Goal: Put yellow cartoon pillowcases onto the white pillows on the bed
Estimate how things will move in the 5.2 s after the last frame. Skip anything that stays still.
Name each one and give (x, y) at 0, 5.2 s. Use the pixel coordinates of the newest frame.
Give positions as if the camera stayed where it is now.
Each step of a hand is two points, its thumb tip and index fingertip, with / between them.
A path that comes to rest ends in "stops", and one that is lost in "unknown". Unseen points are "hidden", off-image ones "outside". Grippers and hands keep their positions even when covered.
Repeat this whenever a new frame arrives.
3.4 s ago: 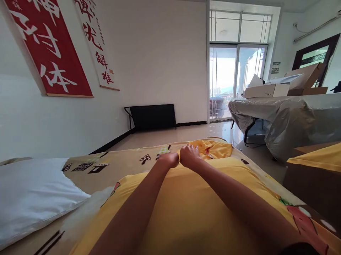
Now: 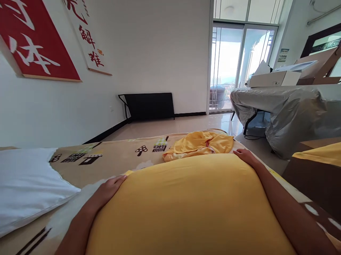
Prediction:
left hand: (125, 175)/(128, 178) (129, 172)/(121, 175)
right hand: (234, 150)/(234, 155) (243, 150)/(242, 155)

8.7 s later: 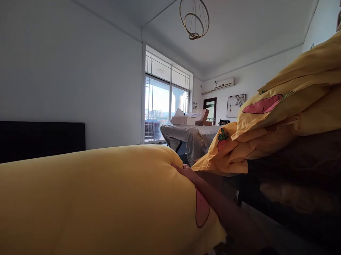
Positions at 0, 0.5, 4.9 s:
pillow in yellow cartoon pillowcase: (107, 202) (155, 140) (171, 182)
right hand: (172, 166)/(174, 173) (201, 123)/(203, 129) (107, 216)/(108, 216)

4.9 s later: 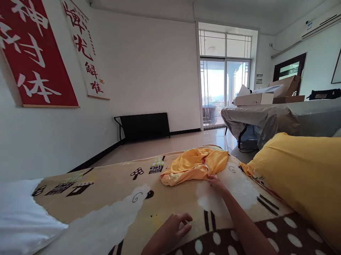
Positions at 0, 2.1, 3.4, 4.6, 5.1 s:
empty yellow cartoon pillowcase: (195, 165) (191, 211) (181, 214) (203, 217) (202, 217)
left hand: (190, 225)/(192, 222) (156, 223)/(159, 202) (146, 221)/(142, 232) unknown
right hand: (205, 180)/(205, 181) (200, 172)/(199, 176) (226, 154)/(224, 157) (236, 166)/(234, 167) (236, 168)/(236, 169)

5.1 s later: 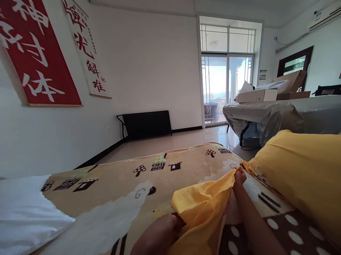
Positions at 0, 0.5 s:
empty yellow cartoon pillowcase: (202, 212) (183, 210)

